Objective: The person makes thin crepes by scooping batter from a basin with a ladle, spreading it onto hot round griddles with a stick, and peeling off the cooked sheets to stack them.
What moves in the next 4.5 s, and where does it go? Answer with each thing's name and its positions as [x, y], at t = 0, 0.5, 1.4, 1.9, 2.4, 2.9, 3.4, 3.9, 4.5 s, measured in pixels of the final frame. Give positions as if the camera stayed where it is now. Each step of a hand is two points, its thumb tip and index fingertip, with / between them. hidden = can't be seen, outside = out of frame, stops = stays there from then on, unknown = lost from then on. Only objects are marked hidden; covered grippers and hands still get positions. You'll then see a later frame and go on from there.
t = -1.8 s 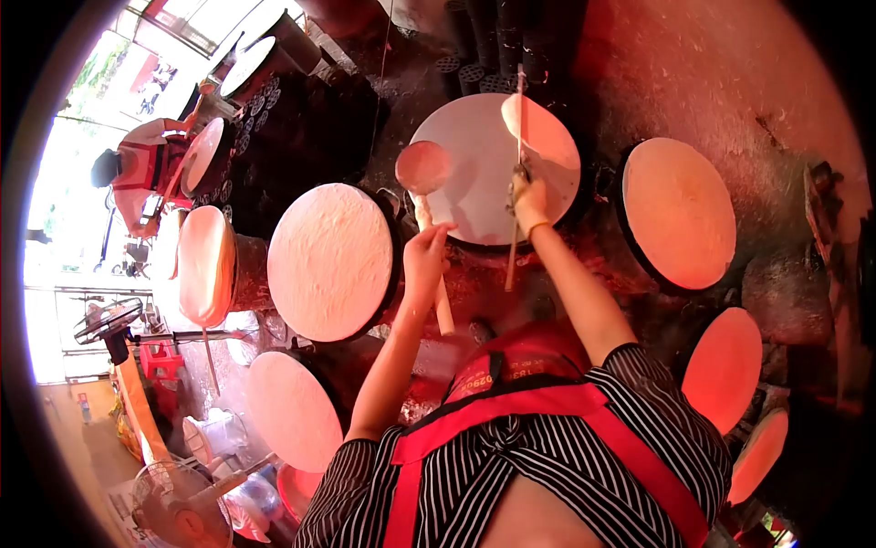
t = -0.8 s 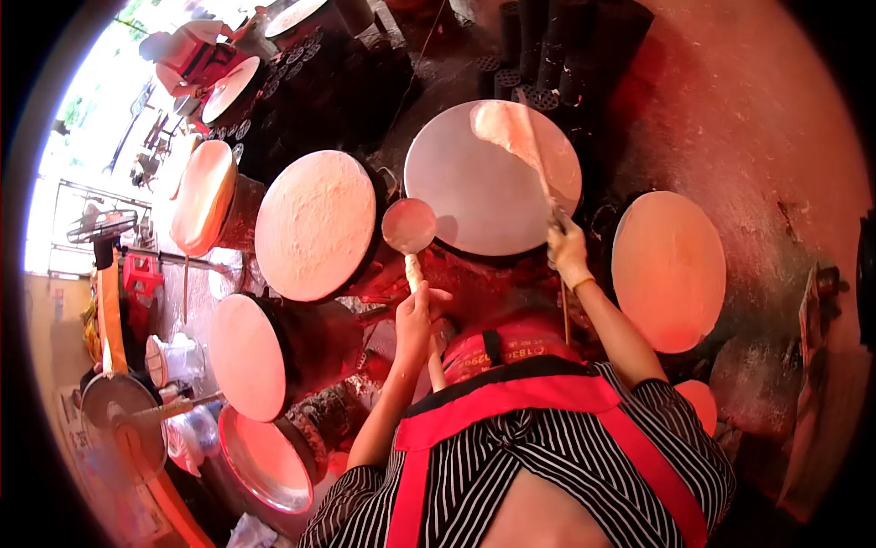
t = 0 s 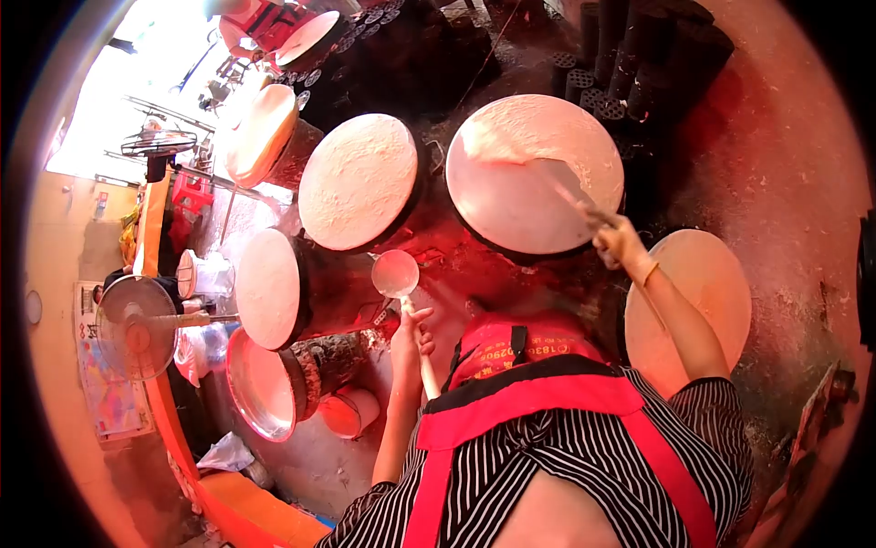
metal ladle with wooden handle: [408, 310] [413, 322] [345, 298] [301, 323] [330, 327] [377, 330] [413, 329] [400, 311] [393, 312]
long flat wooden spreading stick: [597, 219] [585, 179] [484, 284] [416, 249] [427, 272] [497, 305] [581, 292] [563, 274] [553, 273]
left hand: [403, 310]/[429, 310] [398, 323]/[428, 323] [348, 307]/[360, 314] [307, 336]/[316, 340] [325, 334]/[345, 346] [377, 345]/[392, 350] [408, 336]/[432, 338] [392, 323]/[408, 330] [394, 329]/[400, 330]
right hand: [594, 222]/[584, 210] [593, 201]/[582, 185] [471, 315]/[477, 294] [411, 251]/[420, 242] [425, 281]/[427, 266] [500, 323]/[504, 303] [587, 309]/[586, 296] [564, 282]/[571, 267] [540, 261]/[549, 249]

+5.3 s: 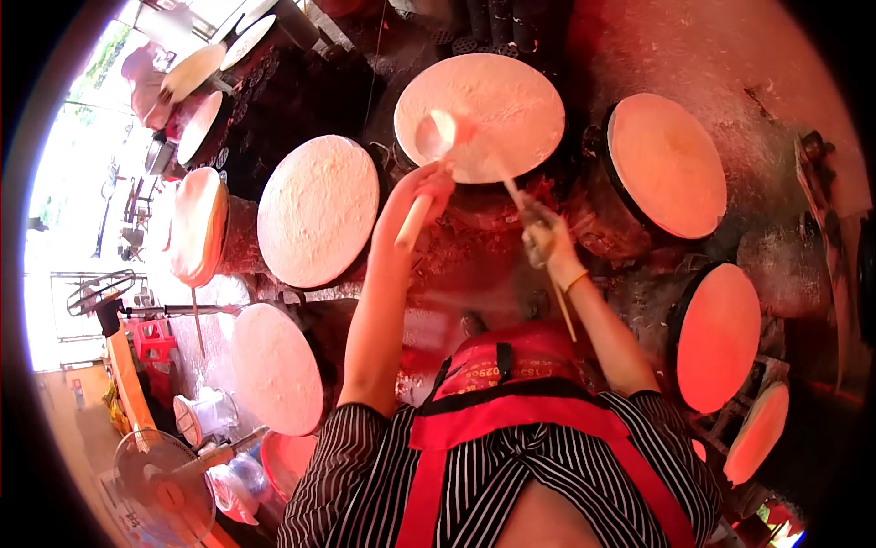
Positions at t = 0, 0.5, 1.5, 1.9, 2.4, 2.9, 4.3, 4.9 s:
metal ladle with wooden handle: [431, 167] [397, 282] [577, 204] [657, 245] [687, 404] [542, 468] [311, 492] [306, 461]
long flat wooden spreading stick: [528, 219] [560, 205] [742, 164] [830, 435] [729, 488] [733, 428] [316, 477] [313, 467]
thin round crepe: [667, 166] [667, 166] [711, 153] [840, 345] [766, 443] [757, 474] hidden hidden
left hand: [437, 164]/[442, 168] [400, 284]/[408, 295] [573, 206]/[582, 222] [649, 244]/[658, 261] [682, 404]/[687, 410] [529, 473]/[550, 476] [311, 494]/[314, 493] [306, 463]/[312, 463]
right hand: [530, 216]/[522, 203] [550, 231]/[554, 210] [744, 162]/[741, 164] unknown

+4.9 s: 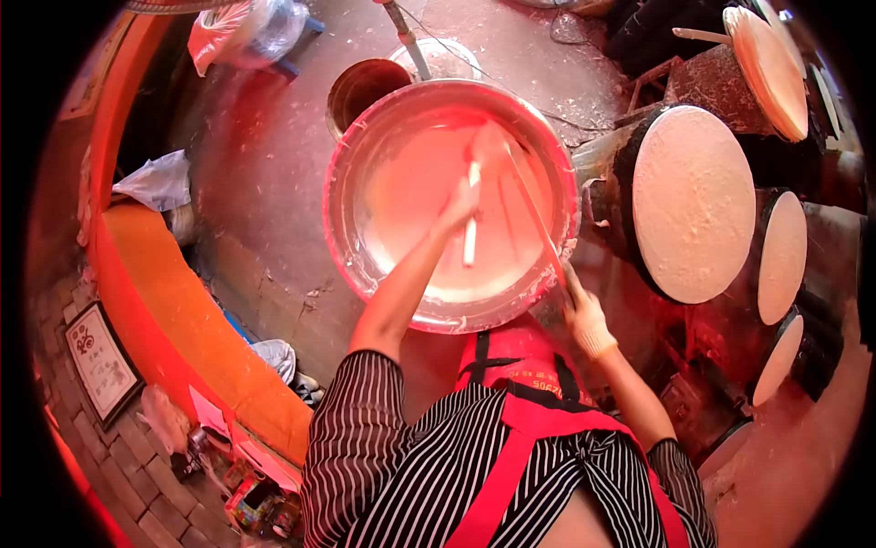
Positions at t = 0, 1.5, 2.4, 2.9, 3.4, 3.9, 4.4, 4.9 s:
metal ladle with wooden handle: [475, 181] outside [448, 377] [455, 424] [517, 435] [566, 467] [546, 497] [553, 518]
long flat wooden spreading stick: [553, 258] [565, 519] [571, 411] [590, 432] [637, 429] [741, 380] [650, 362] [626, 353]
left hand: [476, 183]/[474, 191] outside [453, 371]/[442, 383] [470, 421]/[465, 429] [518, 431]/[521, 441] [567, 465]/[570, 468] [543, 499]/[553, 498] [547, 521]/[561, 520]
right hand: [563, 298]/[568, 265] [588, 504]/[590, 498] [586, 424]/[587, 420] [600, 446]/[604, 447] [637, 441]/[645, 446] [748, 386]/[747, 385] [671, 371]/[662, 356] [657, 358]/[647, 345]

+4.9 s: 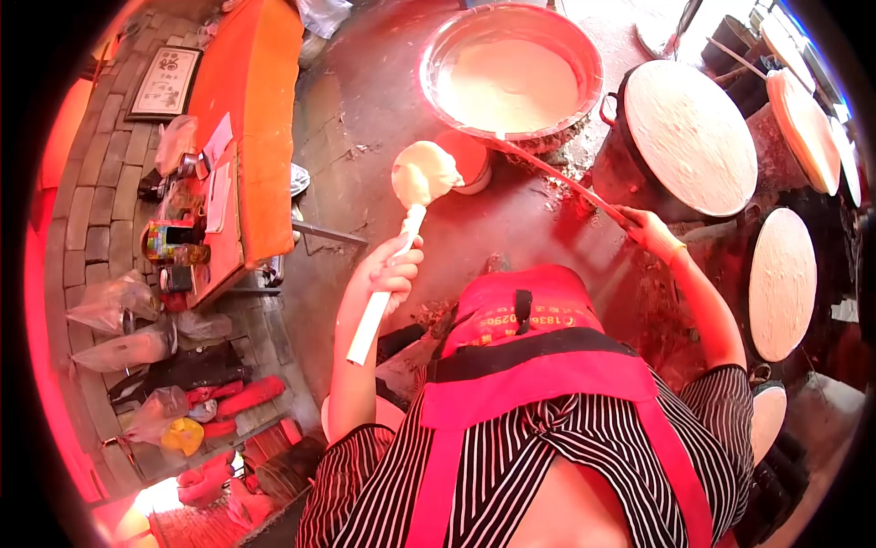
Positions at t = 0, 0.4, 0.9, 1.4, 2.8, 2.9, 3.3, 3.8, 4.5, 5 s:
metal ladle with wooden handle: [411, 226] [407, 196] [377, 84] [397, 50] outside outside outside outside [684, 536] [683, 525]
long flat wooden spreading stick: [589, 196] [596, 162] [567, 170] [577, 144] outside outside outside [602, 545] [610, 546] outside
left hand: [399, 237]/[416, 242] [396, 204]/[408, 209] [372, 91]/[385, 94] [396, 63]/[403, 68] outside outside outside outside [683, 534]/[680, 527] [675, 526]/[662, 523]
right hand: [621, 221]/[614, 209] [622, 196]/[612, 180] [613, 204]/[594, 180] [584, 183]/[591, 164] outside outside [580, 547]/outside [605, 545]/[600, 547] [613, 544]/[609, 547] outside

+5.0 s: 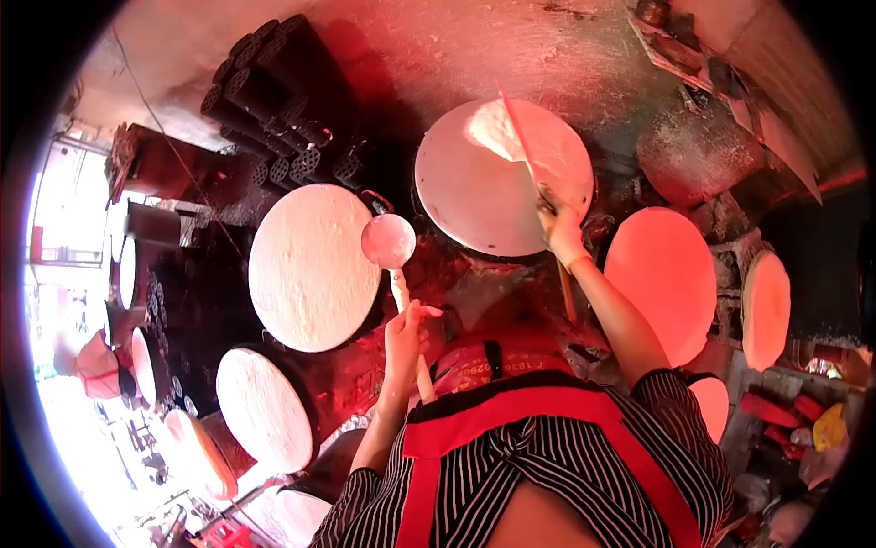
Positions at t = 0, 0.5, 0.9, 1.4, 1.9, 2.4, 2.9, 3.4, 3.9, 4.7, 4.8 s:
metal ladle with wooden handle: [398, 285] [412, 301] [439, 336] [444, 327] [363, 354] [318, 397] [348, 398] [420, 381] [472, 365] [459, 348] [461, 346]
long flat wooden spreading stick: [539, 199] [586, 193] [590, 194] [600, 217] [525, 291] [433, 274] [456, 298] [544, 302] [568, 223] [555, 253] [589, 240]
left hand: [414, 302]/[436, 313] [420, 311]/[443, 308] [460, 345]/[472, 341] [463, 341]/[473, 340] [365, 372]/[389, 375] [332, 414]/[348, 415] [356, 417]/[378, 419] [437, 402]/[451, 401] [465, 393]/[472, 370] [467, 369]/[471, 365] [470, 368]/[472, 364]
right hand: [543, 206]/[544, 193] [582, 204]/[572, 186] [594, 204]/[580, 195] [608, 240]/[599, 228] [515, 333]/[508, 315] [429, 282]/[432, 269] [458, 312]/[460, 294] [551, 316]/[546, 299] [568, 232]/[568, 215] [560, 263]/[558, 252] [576, 244]/[575, 234]

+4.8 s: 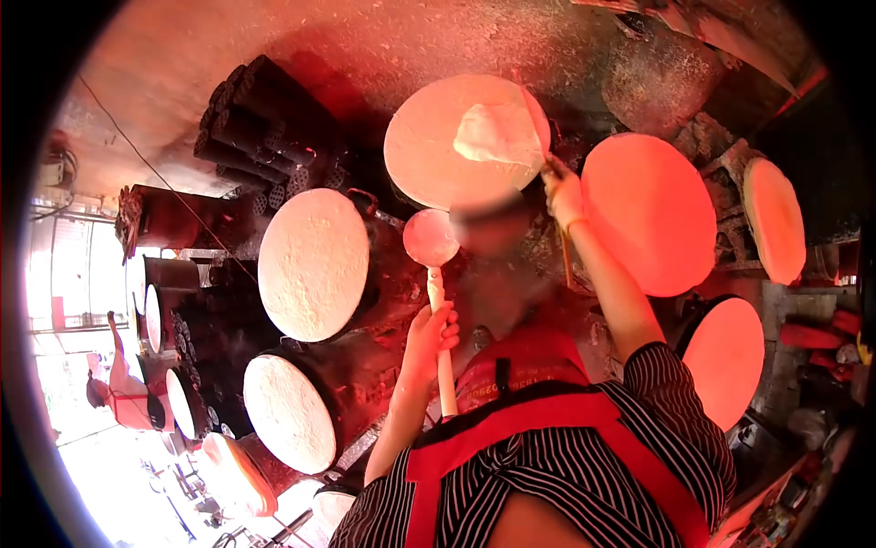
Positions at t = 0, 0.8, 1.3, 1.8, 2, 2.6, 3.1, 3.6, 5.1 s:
metal ladle with wooden handle: [435, 286] [429, 195] [383, 317] [437, 337] [492, 353] [568, 425] [583, 312] [683, 245] [606, 199]
long flat wooden spreading stick: [550, 171] [547, 218] [541, 214] [598, 288] [636, 311] [618, 265] [793, 158] [827, 279] [679, 312]
thin round crepe: [647, 214] [647, 214] [647, 214] [647, 214] [647, 214] [654, 216] [728, 157] [792, 217] [793, 236]
left hand: [447, 306]/[451, 304] [434, 198]/[434, 204] [394, 327]/[391, 332] [430, 345]/[437, 351] [479, 360]/[488, 367] [560, 441]/[571, 438] [583, 327]/[587, 329] [671, 256]/[686, 263] [613, 209]/[613, 198]
right hand: [536, 177]/[536, 170] [538, 216]/[533, 206] [538, 229]/[536, 219] [585, 338]/[594, 328] [638, 354]/[645, 354] [629, 280]/[635, 254] [785, 170]/[781, 163] [814, 266]/[808, 267] [674, 311]/[681, 300]

